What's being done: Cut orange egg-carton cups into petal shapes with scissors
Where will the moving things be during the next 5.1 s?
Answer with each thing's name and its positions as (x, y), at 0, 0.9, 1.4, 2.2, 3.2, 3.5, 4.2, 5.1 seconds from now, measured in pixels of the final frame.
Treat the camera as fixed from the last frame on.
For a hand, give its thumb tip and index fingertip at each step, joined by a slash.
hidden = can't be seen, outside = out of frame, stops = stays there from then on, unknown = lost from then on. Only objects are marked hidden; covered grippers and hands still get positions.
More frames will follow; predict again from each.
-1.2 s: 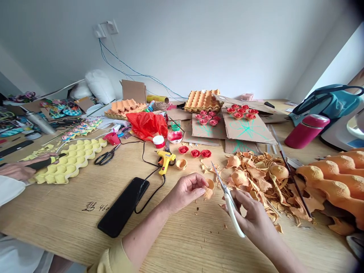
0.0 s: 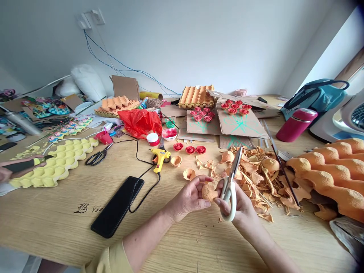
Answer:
white-handled scissors: (230, 183) (225, 185) (228, 182) (213, 195) (212, 197) (213, 197) (214, 196) (214, 200)
orange egg-carton cup: (209, 191) (200, 181) (210, 193) (196, 180) (198, 181) (198, 182) (196, 180) (199, 185)
left hand: (214, 205)/(213, 182) (201, 186)/(199, 185) (214, 201)/(210, 190) (198, 184)/(195, 175) (201, 189)/(197, 182) (201, 189)/(199, 181) (198, 184)/(194, 173) (203, 188)/(199, 181)
right hand: (214, 199)/(218, 190) (214, 197)/(216, 197) (214, 200)/(218, 194) (210, 204)/(220, 210) (212, 207)/(221, 210) (212, 206)/(223, 215) (211, 206)/(219, 215) (211, 210)/(217, 217)

